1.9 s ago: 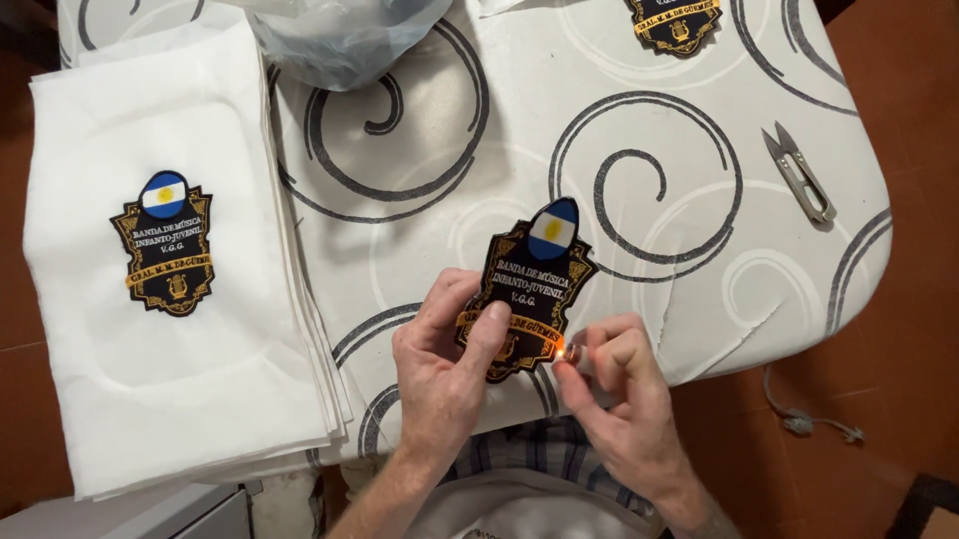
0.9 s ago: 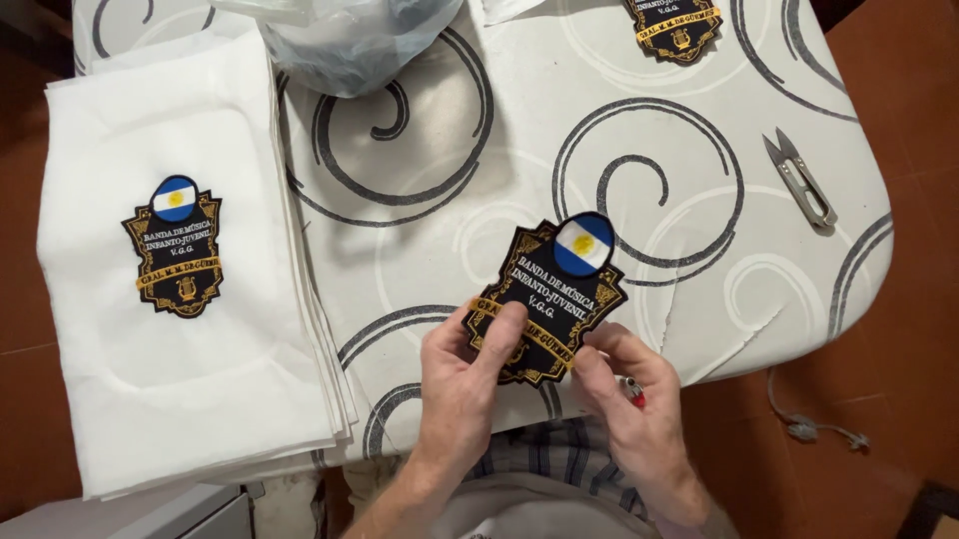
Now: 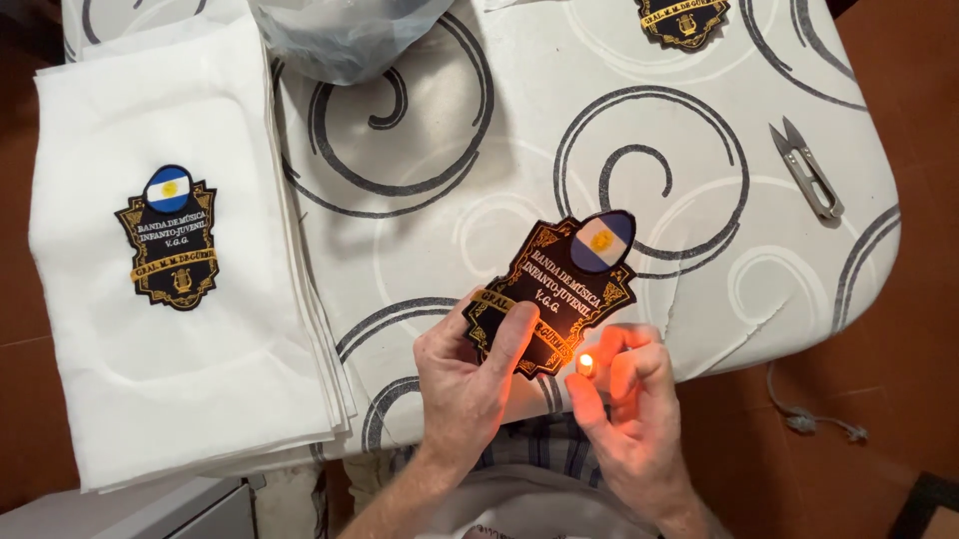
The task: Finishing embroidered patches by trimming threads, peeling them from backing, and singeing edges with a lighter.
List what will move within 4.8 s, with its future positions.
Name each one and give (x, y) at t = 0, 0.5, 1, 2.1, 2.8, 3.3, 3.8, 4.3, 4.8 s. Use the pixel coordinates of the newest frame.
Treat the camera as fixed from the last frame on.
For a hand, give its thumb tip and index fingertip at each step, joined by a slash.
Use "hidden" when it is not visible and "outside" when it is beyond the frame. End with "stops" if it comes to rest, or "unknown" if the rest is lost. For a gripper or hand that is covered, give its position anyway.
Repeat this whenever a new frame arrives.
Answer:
black and gold embroidered patch: (551, 295) (551, 299) (557, 303) (555, 301) (526, 310) (465, 303) (426, 297) (390, 310) (391, 297)
small white lighter: (592, 380) (593, 366) (595, 355) (669, 362) (661, 372) (670, 357) (635, 200) outside (505, 131)
left hand: (526, 314)/(533, 330) (524, 313)/(534, 325) (530, 314)/(538, 325) (516, 303)/(523, 282) (568, 336)/(543, 304) (528, 326)/(496, 278) (471, 315)/(446, 283) (426, 324)/(409, 289) (431, 315)/(437, 310)
right hand: (576, 384)/(615, 397) (579, 374)/(620, 388) (583, 366)/(625, 382) (617, 346)/(620, 346) (591, 348)/(587, 341) (610, 334)/(594, 336) (552, 176)/(541, 176) outside (535, 152)/(516, 140)

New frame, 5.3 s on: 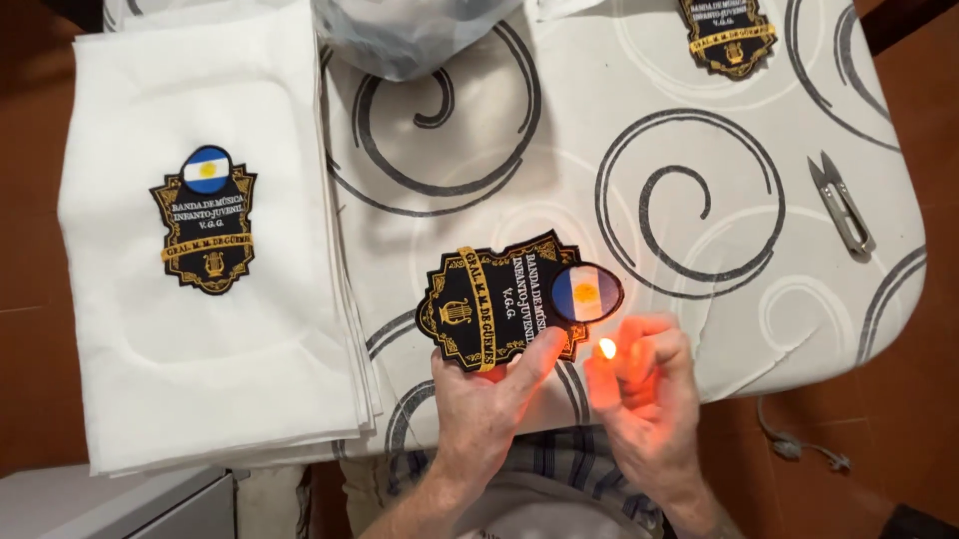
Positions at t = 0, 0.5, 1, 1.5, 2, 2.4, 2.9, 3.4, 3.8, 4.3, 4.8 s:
black and gold embroidered patch: (518, 304) (529, 311) (528, 308) (534, 310) (543, 315) (537, 304) (547, 306) (544, 307) (540, 304) (557, 287) (555, 272)
small white lighter: (614, 370) (595, 363) (608, 365) (610, 361) (661, 389) (641, 386) (617, 383) (656, 345) (660, 352) (668, 389) (636, 387)
left hand: (560, 334)/(542, 300) (564, 341)/(541, 307) (562, 343)/(538, 307) (564, 342)/(548, 306) (580, 346)/(564, 306) (564, 341)/(560, 319) (574, 340)/(574, 321) (573, 341)/(573, 314) (568, 341)/(566, 317) (589, 357)/(581, 330) (570, 340)/(568, 307)
right hand: (593, 368)/(632, 379) (588, 379)/(634, 399) (599, 379)/(647, 398) (597, 377)/(644, 395) (604, 357)/(586, 345) (646, 357)/(668, 342) (599, 385)/(649, 392) (638, 358)/(689, 375) (636, 365)/(683, 364) (635, 368)/(621, 374) (610, 387)/(655, 385)

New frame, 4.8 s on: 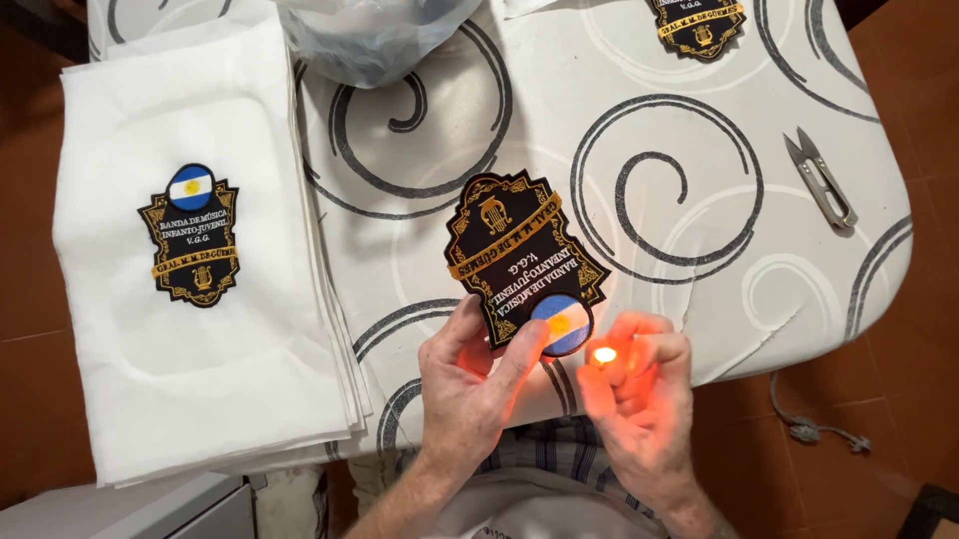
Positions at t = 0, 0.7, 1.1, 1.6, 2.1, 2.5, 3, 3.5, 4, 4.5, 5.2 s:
black and gold embroidered patch: (521, 262) (540, 268) (545, 278) (548, 282) (553, 290) (563, 294) (545, 283) (547, 285) (553, 291) (577, 291) (567, 274)
small white lighter: (611, 371) (609, 353) (602, 357) (605, 357) (605, 350) (658, 372) (641, 379) (625, 379) (647, 362) (645, 404) (635, 383)
left hand: (539, 328)/(537, 296) (539, 331)/(541, 289) (541, 334)/(546, 298) (540, 335)/(550, 304) (540, 337)/(551, 328) (544, 338)/(557, 326) (559, 336)/(560, 327) (560, 339)/(558, 335) (564, 345)/(568, 336) (572, 342)/(555, 315) (552, 327)/(533, 308)
right hand: (587, 373)/(629, 369) (593, 363)/(636, 363) (586, 368)/(632, 375) (590, 364)/(638, 372) (590, 363)/(634, 372) (597, 370)/(615, 319) (602, 364)/(591, 332) (600, 379)/(643, 384) (621, 370)/(649, 352) (601, 372)/(601, 371) (609, 384)/(652, 385)

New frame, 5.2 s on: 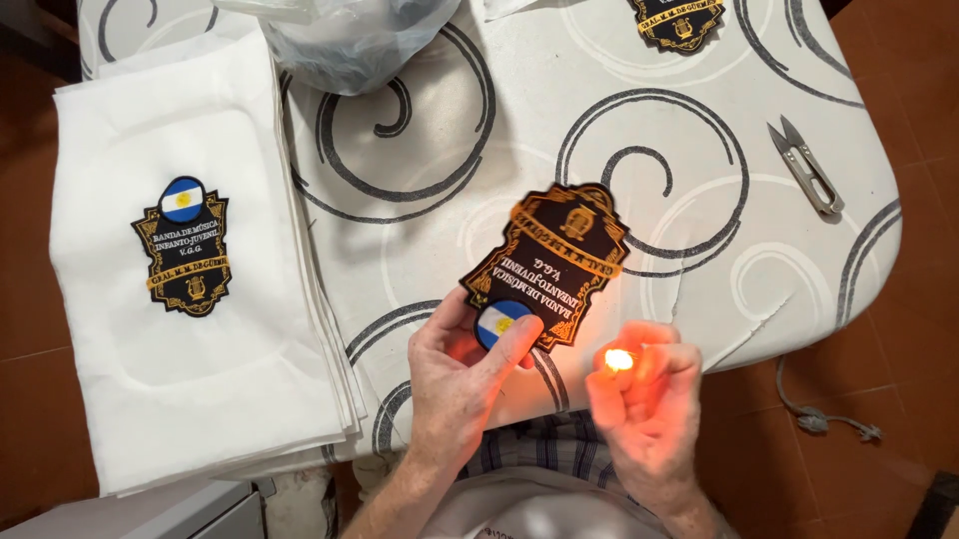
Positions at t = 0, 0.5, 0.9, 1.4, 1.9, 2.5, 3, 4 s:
black and gold embroidered patch: (550, 269) (571, 283) (573, 288) (575, 291) (576, 298) (585, 304) (571, 303) (571, 308)
small white lighter: (622, 376) (591, 371) (610, 356) (601, 365) (615, 344) (681, 373) (688, 366) (701, 352)
left hand: (536, 323)/(518, 305) (544, 332)/(534, 303) (545, 337)/(540, 320) (547, 339)/(540, 336) (547, 344)/(538, 338) (555, 349)/(547, 327) (543, 346)/(538, 316) (545, 351)/(538, 329)
right hand: (597, 378)/(638, 377) (576, 381)/(623, 384) (596, 366)/(640, 374) (587, 377)/(633, 386) (603, 360)/(652, 374) (629, 347)/(626, 352) (667, 338)/(664, 306) (641, 357)/(678, 323)

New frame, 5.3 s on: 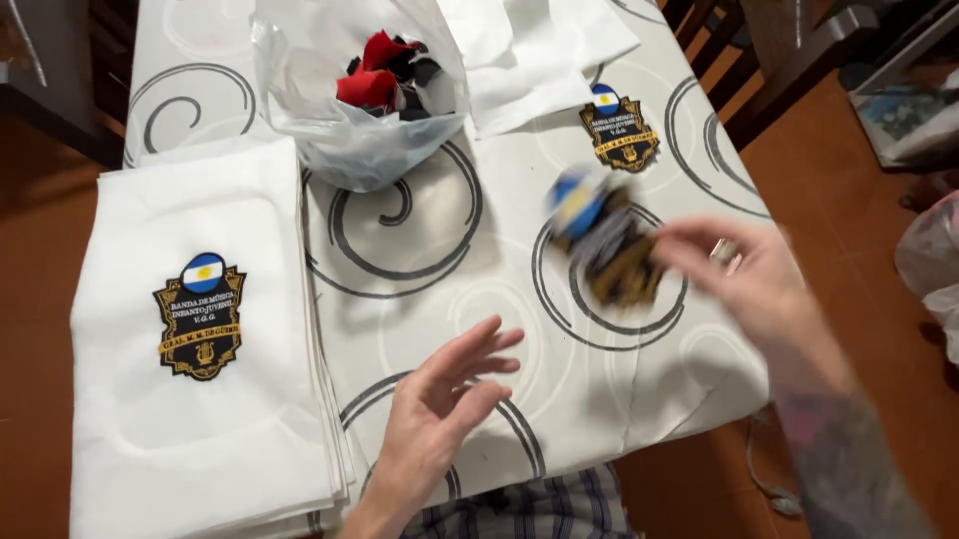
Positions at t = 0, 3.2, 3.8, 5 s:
black and gold embroidered patch: (607, 240) (608, 140) stops
small white lighter: (725, 255) (690, 194) stops
metal thread snips: hidden (771, 289) (624, 390) (592, 356)
white backing sheet with embroidered patch: (204, 337) (340, 381) (547, 379) (546, 370)
left hand: (504, 389)/(504, 327) outside (543, 436)/(555, 394) (555, 358)/(550, 375)
right hand: (659, 261)/(647, 240) (778, 305)/(758, 292) (612, 421)/(616, 368) (589, 384)/(591, 339)

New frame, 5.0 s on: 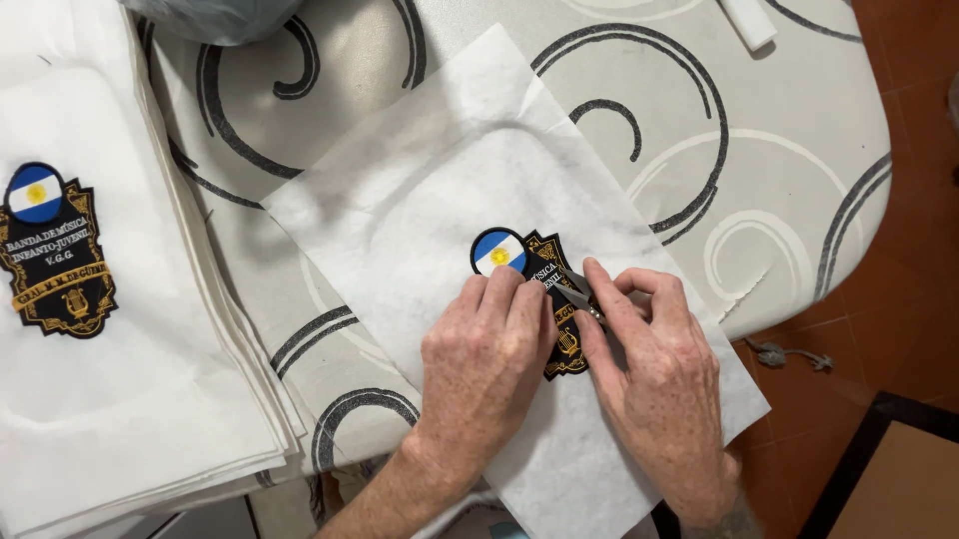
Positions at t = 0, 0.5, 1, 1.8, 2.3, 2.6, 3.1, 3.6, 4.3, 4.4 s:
metal thread snips: (587, 301) (588, 300) (587, 300) (565, 325) (632, 385) (619, 360) (519, 301) (512, 294) stops
left hand: (537, 290)/(531, 314) (538, 282)/(532, 310) (547, 293)/(533, 293) (538, 312)/(528, 311) outside outside (472, 359)/(462, 324) (469, 347)/(466, 315) stops
right hand: (583, 318)/(587, 261) (585, 318)/(589, 260) (587, 316)/(582, 270) (568, 353)/(561, 302) (617, 389)/(625, 342) (608, 376)/(611, 318) (521, 317)/(504, 264) (522, 307)/(503, 257) stops

